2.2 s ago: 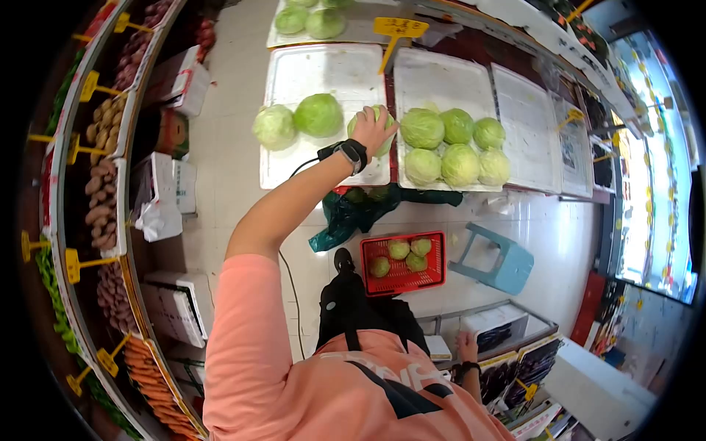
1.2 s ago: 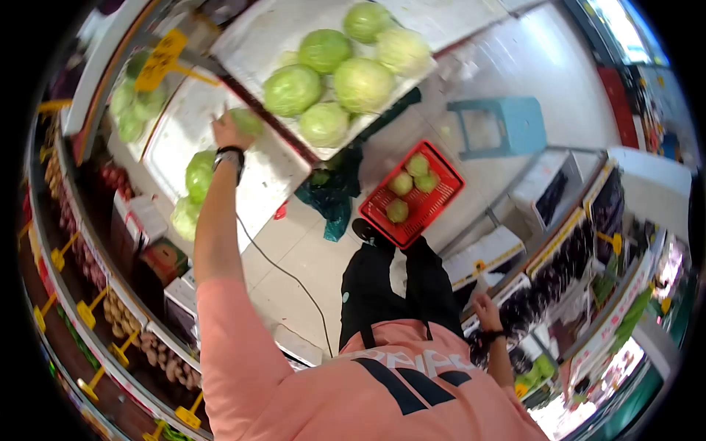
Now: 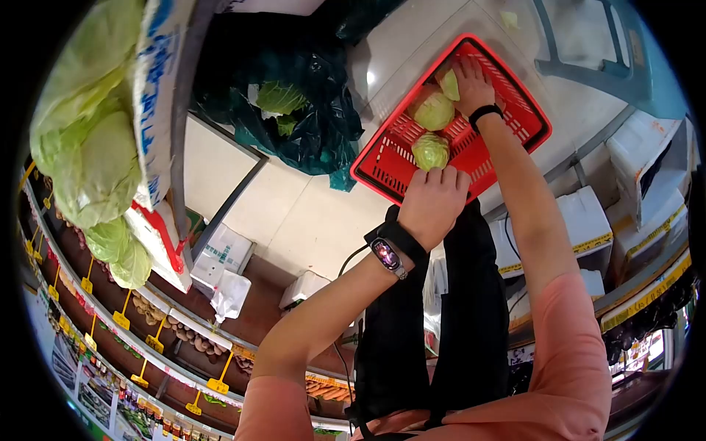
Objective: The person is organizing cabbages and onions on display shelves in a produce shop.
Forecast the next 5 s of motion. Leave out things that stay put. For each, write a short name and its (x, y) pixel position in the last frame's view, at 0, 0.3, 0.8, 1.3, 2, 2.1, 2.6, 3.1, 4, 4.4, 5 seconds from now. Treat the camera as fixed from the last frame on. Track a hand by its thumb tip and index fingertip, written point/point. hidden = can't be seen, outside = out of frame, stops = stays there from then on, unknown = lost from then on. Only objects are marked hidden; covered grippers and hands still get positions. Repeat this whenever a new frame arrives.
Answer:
pale green cabbage: (455, 83) (456, 83) (481, 120) (408, 169) (388, 165) (382, 166) (387, 202) (354, 259) (118, 228) stops
pale green cabbage: (431, 109) (431, 109) (431, 109) (431, 109) (431, 109) (431, 109) (429, 105) (465, 181) (407, 273) (397, 265) (377, 286)
left hand: (449, 197)/(455, 181) (450, 189)/(451, 174) (443, 191)/(436, 148) (419, 195)/(363, 152) (385, 180)/(380, 165) (379, 182)/(372, 165) (390, 222)/(372, 191) (365, 295)/(323, 241) (124, 249)/(84, 229) (126, 242)/(96, 237) (122, 250)/(90, 244)
right hand: (462, 93)/(453, 59) (465, 92)/(455, 66) (497, 129)/(500, 109) (435, 183)/(424, 158) (414, 184)/(417, 155) (419, 166)/(427, 140) (416, 121)/(437, 85) (476, 206)/(494, 161) (412, 311)/(433, 253) (411, 307)/(424, 247) (419, 314)/(381, 278)

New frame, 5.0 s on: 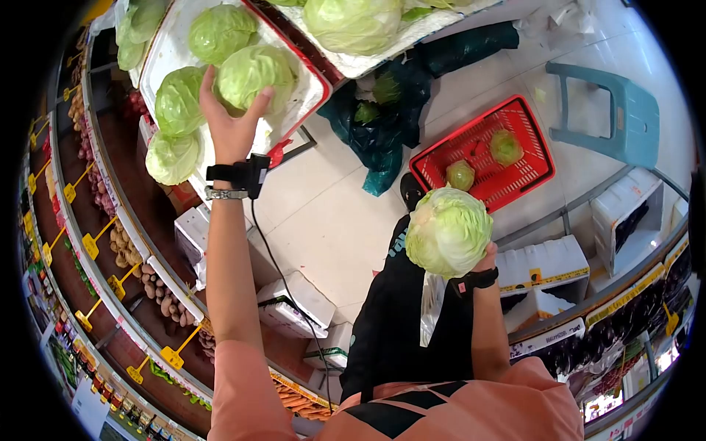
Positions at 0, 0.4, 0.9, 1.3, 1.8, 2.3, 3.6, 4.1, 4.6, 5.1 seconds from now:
pale green cabbage: (448, 232) (396, 215) (203, 187) (219, 149) (220, 136) stops
small green cabbage: (460, 175) (460, 175) (460, 175) (460, 175) (460, 175) (460, 175) (479, 169) (236, 247) (193, 203) (201, 190)
left hand: (270, 90)/(213, 70) (248, 163)/(228, 146) (197, 222)/(178, 210) (218, 182)/(191, 173) (253, 178)/(207, 188) (460, 195)/(458, 176) (480, 192)/(473, 154) (258, 281)/(210, 242) (203, 226)/(173, 190) (209, 214)/(172, 180)
right hand: (487, 246)/(455, 222) (412, 263)/(419, 173) (211, 205)/(165, 190) (220, 168)/(181, 152) (333, 234)/(320, 205) (502, 178)/(514, 155) (502, 194)/(518, 170) (470, 227)/(485, 208) (458, 207)/(470, 193) (467, 209)/(483, 199)

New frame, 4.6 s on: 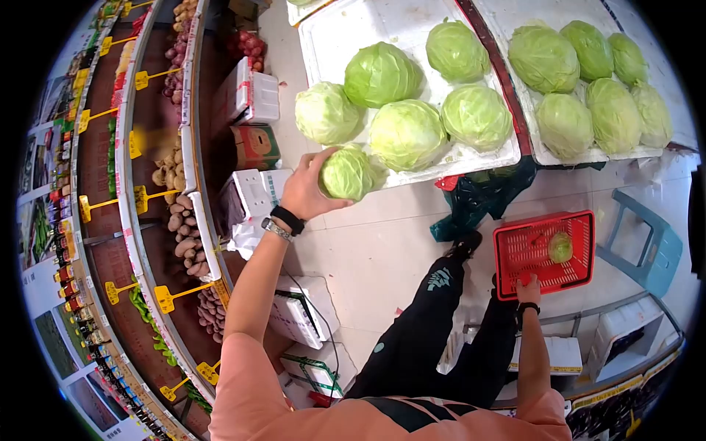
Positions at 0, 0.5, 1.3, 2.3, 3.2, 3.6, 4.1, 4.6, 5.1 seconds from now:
small green cabbage: (347, 174) (358, 167) (343, 144) (338, 164) (358, 161) stops
green cabbage: (560, 247) (560, 247) (561, 246) (564, 266) (464, 380) (391, 390) (310, 349) (189, 187) (185, 124)
left hand: (346, 202)/(335, 149) (357, 193)/(338, 139) (363, 176)/(330, 138) (362, 174)/(327, 138) (378, 184)/(330, 148) (367, 381)/(389, 368) (279, 359)/(296, 340) (180, 184)/(197, 178) (188, 129)/(209, 126)
right hand: (519, 282)/(532, 274) (523, 286)/(536, 282) (558, 257)/(577, 242) (565, 273)/(585, 259) (451, 400)/(476, 397) (367, 420)/(402, 414) (279, 373)/(331, 383) (168, 222)/(156, 180) (171, 141)/(181, 101)

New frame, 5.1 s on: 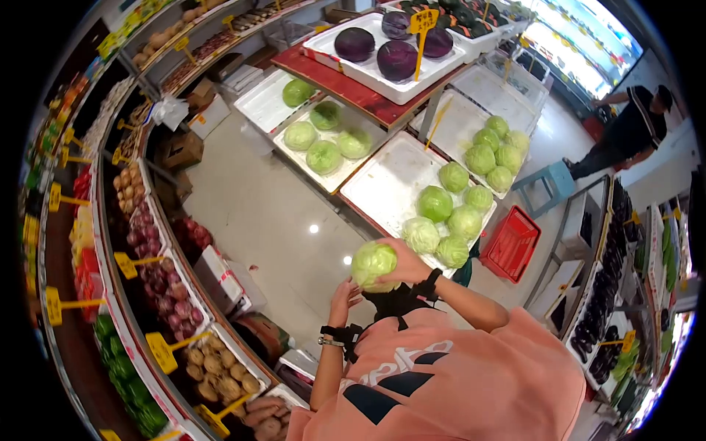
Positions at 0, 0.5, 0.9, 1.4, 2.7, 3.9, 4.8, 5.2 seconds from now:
green cabbage: (376, 266) (413, 151) (421, 161) stops
leafy green cabbage: (323, 157) (323, 157) (323, 157) (323, 157) (323, 155) (328, 159) (255, 209) (261, 180)
left hand: (345, 284)/(352, 279) (293, 274)/(291, 277) (275, 272)/(276, 278) (268, 214)/(267, 216) (319, 172)/(321, 151) (325, 168)/(330, 139) (237, 204)/(268, 186) (257, 162)/(268, 173)
right hand: (380, 280)/(378, 242) (405, 160)/(419, 139) (412, 167)/(426, 149) (397, 175)/(414, 158) (330, 317)/(344, 321) (307, 272)/(320, 281) (249, 210)/(267, 218) (249, 182)/(267, 189)

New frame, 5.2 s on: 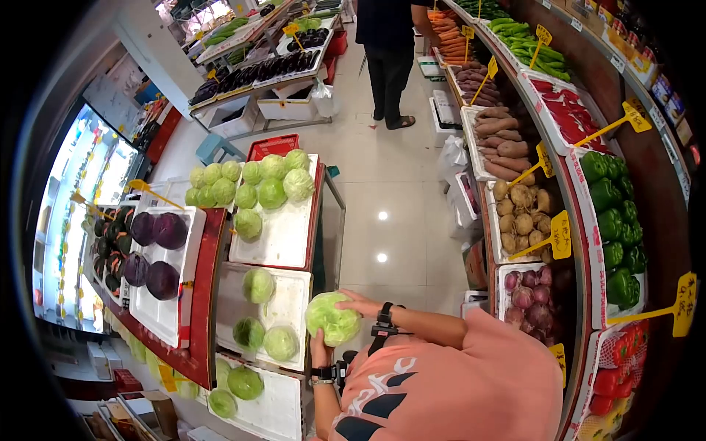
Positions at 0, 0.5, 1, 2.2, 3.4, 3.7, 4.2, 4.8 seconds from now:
leafy green cabbage: (333, 319) (283, 388) (265, 402) (285, 389) (277, 392) stops
pale green cabbage: (280, 343) (280, 343) (280, 343) (280, 343) (286, 346) (282, 347) (286, 360) (280, 405)
left hand: (317, 329)/(323, 319) (282, 396)/(281, 386) (267, 403)/(268, 400) (284, 395)/(284, 400) (306, 412)/(303, 415) (315, 420)/(317, 420) (275, 400)/(270, 395) (261, 415)/(259, 407)
right hand: (335, 304)/(333, 295) (285, 378)/(282, 362) (321, 359)/(325, 348) (282, 344)/(280, 323) (276, 348)/(288, 329) (271, 349)/(283, 329) (277, 363)/(288, 341) (276, 399)/(279, 388)

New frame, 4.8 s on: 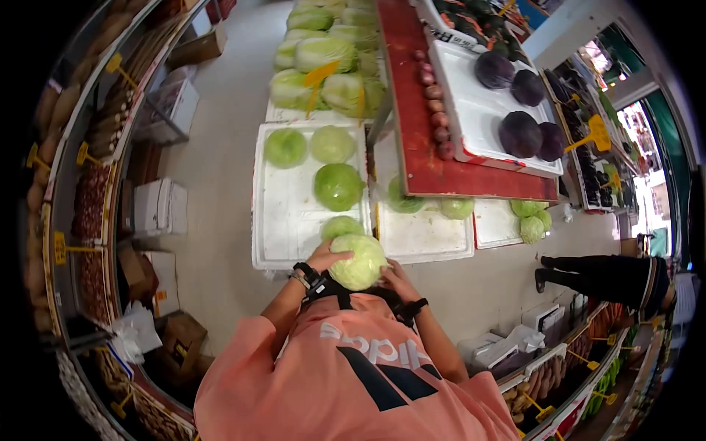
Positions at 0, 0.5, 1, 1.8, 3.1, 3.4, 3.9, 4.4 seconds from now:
pale green cabbage: (356, 261) (281, 239) (296, 237) (295, 235) (288, 237) stops
pale green cabbage: (457, 207) (457, 207) (457, 207) (457, 207) hidden (454, 218) (410, 244) (320, 222)
left hand: (354, 252)/(352, 238) (274, 236)/(264, 237) (292, 235)/(280, 236) (297, 243)/(282, 230) (360, 281)/(348, 270) (359, 272)/(350, 260) (396, 237)/(385, 224) (314, 222)/(305, 214)
right hand: (383, 268)/(383, 260) (388, 268)/(385, 269) (403, 273)/(399, 274) (436, 247)/(434, 250) (451, 194)/(461, 202) (465, 203)/(472, 209) (430, 237)/(422, 235) (348, 234)/(349, 212)

